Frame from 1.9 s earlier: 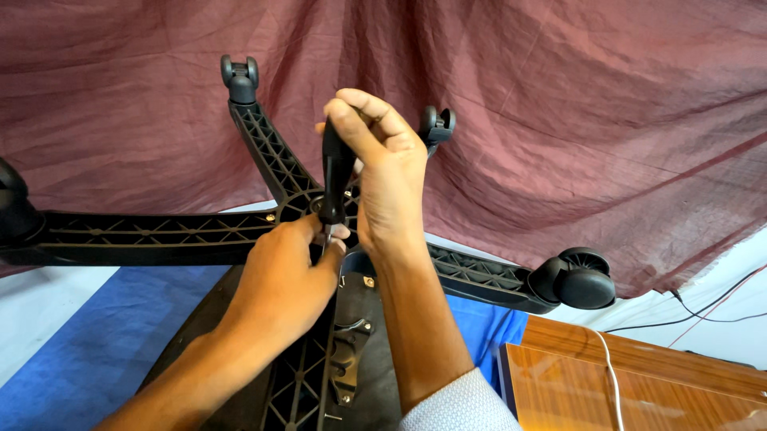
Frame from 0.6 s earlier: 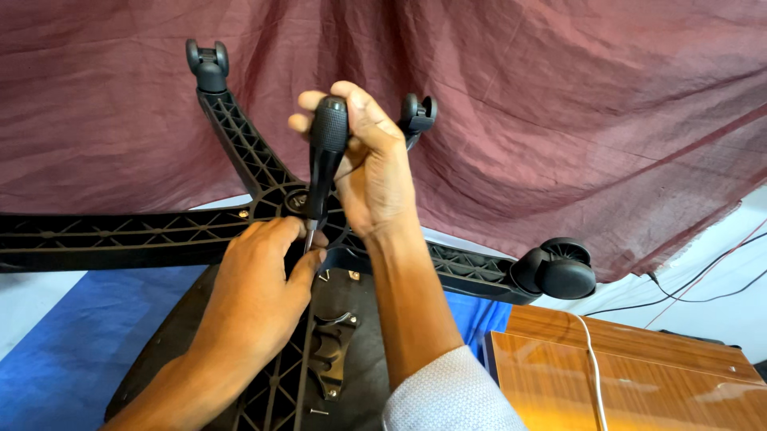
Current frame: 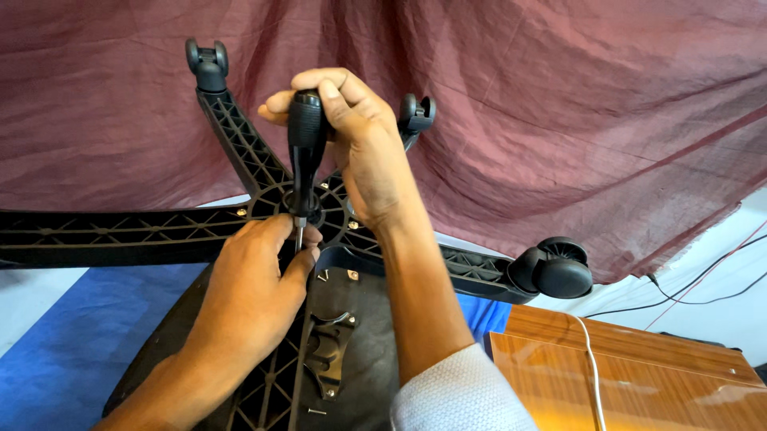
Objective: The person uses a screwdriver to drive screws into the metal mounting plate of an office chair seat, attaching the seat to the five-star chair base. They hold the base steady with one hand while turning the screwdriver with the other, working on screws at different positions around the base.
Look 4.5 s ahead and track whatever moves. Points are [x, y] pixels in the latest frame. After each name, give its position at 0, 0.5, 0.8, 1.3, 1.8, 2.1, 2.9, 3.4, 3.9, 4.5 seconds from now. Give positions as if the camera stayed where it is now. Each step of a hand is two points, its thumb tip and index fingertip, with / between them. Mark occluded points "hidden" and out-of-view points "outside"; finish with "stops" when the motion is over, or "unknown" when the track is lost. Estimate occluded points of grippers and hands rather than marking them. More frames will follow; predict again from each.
black-handled screwdriver: [303, 165] [300, 165] [307, 173] [324, 169] [312, 169] [303, 174] [311, 170] [316, 172] stops
right hand: [328, 80]/[296, 80] [306, 84]/[294, 83] [299, 87]/[299, 83] [336, 89]/[325, 88] [323, 86]/[316, 77] [294, 83]/[303, 80] [306, 82]/[322, 84] [319, 84]/[323, 80] [316, 85]/[326, 70] [336, 86]/[337, 74]

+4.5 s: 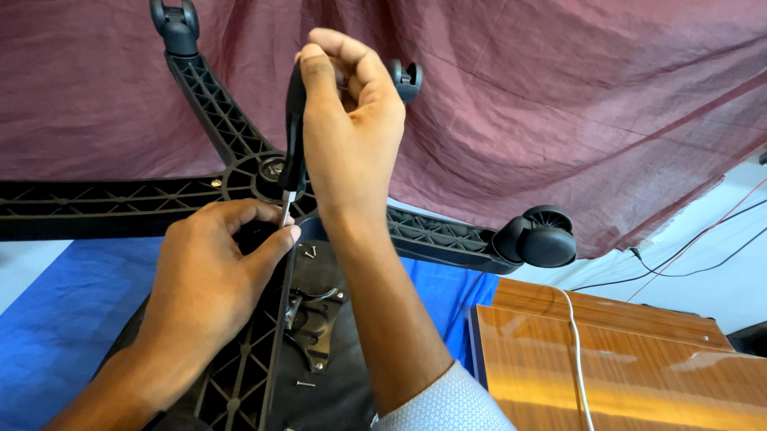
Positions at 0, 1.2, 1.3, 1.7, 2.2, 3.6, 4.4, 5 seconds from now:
right hand: [312, 47]/[314, 34] [271, 33]/[275, 38] [279, 39]/[282, 25] [290, 29]/[290, 27] [304, 32]/[296, 37] [278, 60]/[287, 53] [304, 51]/[294, 54] [283, 64]/[295, 63]

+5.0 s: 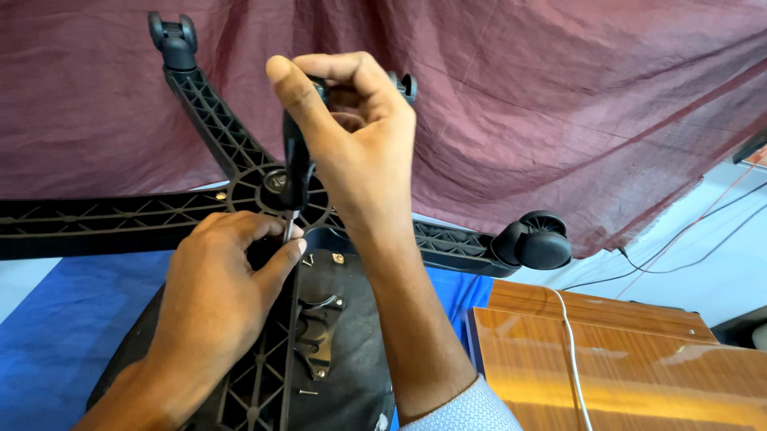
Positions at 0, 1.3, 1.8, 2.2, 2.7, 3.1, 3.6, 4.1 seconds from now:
black-handled screwdriver: [296, 162] [303, 151] [304, 154] [303, 158] [310, 157] [317, 157] [324, 155] [330, 157]
left hand: [300, 244]/[290, 233] [292, 250]/[285, 224] [303, 254]/[291, 242] [315, 247]/[302, 232] [324, 249]/[314, 244] [326, 244]/[318, 232] [327, 244]/[326, 229] [330, 244]/[328, 227]
right hand: [286, 79]/[297, 77] [311, 71]/[308, 74] [302, 63]/[299, 63] [278, 70]/[290, 61] [288, 74]/[299, 67] [297, 88]/[316, 76] [302, 67]/[328, 76] [321, 73]/[340, 70]

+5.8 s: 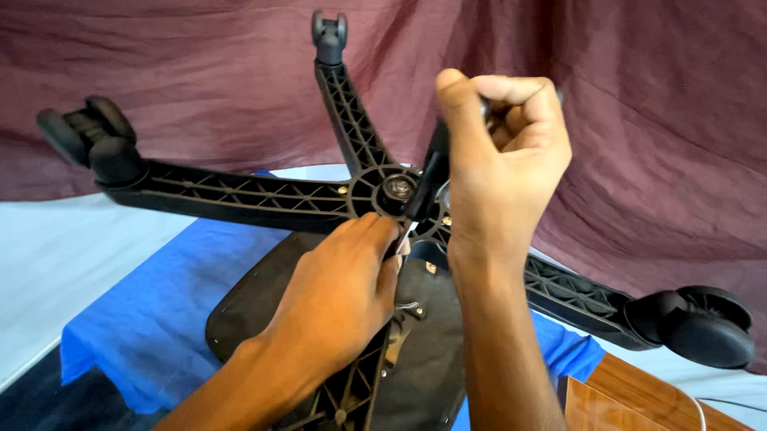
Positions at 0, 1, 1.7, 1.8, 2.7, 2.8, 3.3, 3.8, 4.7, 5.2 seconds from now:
black-handled screwdriver: [433, 171] [422, 171] [412, 173] [401, 165] [379, 178] [375, 171] [374, 164] [380, 169] [376, 159] [381, 160]
left hand: [396, 257]/[392, 248] [395, 256]/[396, 250] [376, 266]/[378, 243] [369, 268]/[367, 242] [346, 251]/[357, 244] [344, 255]/[356, 247] [348, 254]/[361, 244] stops
right hand: [455, 73]/[474, 92] [431, 88]/[444, 80] [425, 89]/[440, 81] [423, 89]/[442, 68] [391, 98]/[419, 92] [388, 88]/[408, 75] [393, 74]/[410, 62] [405, 80]/[414, 76] [402, 78]/[411, 61] [415, 83]/[425, 61]

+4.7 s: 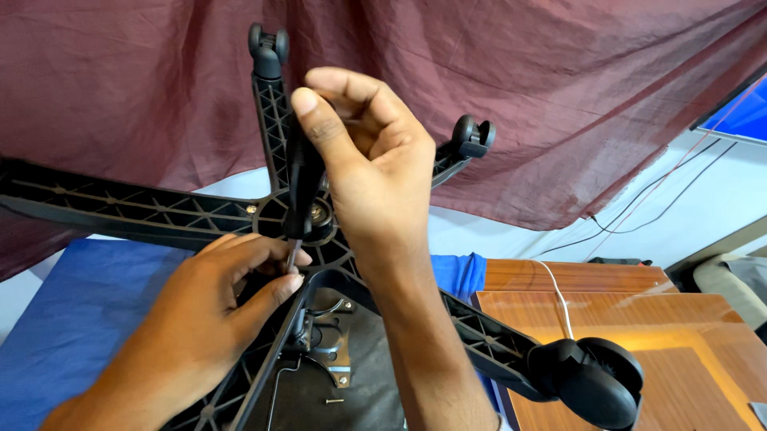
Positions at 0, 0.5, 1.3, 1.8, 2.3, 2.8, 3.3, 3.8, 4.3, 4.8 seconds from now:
black-handled screwdriver: [303, 182] [307, 182] [296, 188] [274, 191] [281, 196] [276, 188] [284, 195] [297, 175] [287, 123] [278, 179]
left hand: [296, 282]/[300, 261] [292, 282]/[295, 263] [280, 286]/[278, 263] [283, 279]/[285, 262] [287, 271]/[282, 260] [286, 271]/[288, 255] [277, 287]/[265, 266] [278, 287]/[261, 275] [280, 266]/[261, 254] [279, 273]/[267, 237]
right hand: [307, 96]/[308, 76] [321, 98]/[321, 73] [294, 106]/[305, 108] [262, 102]/[272, 104] [276, 113]/[287, 106] [268, 96]/[281, 97] [266, 106]/[284, 102] [260, 137]/[292, 84] [250, 111]/[275, 83] [268, 115]/[278, 84]

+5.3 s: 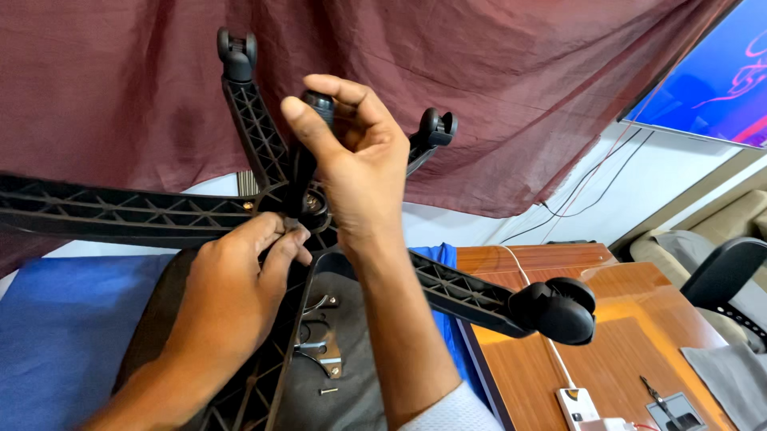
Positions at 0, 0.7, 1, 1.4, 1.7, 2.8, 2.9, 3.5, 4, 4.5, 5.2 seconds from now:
left hand: [297, 233]/[302, 234] [298, 249]/[296, 244] [293, 250]/[293, 243] [297, 248]/[296, 243] [306, 243]/[300, 240] [307, 246]/[301, 243] [308, 247]/[300, 243] [304, 255]/[298, 244] [301, 257]/[297, 249] stops
right hand: [293, 107]/[307, 83] [340, 95]/[326, 84] [296, 99]/[319, 87] [325, 84]/[305, 76] [285, 84]/[293, 80] [296, 91]/[297, 88] [306, 89]/[298, 85] [327, 99]/[319, 83] [330, 89]/[323, 72] [334, 97]/[322, 82] [311, 83]/[316, 76]

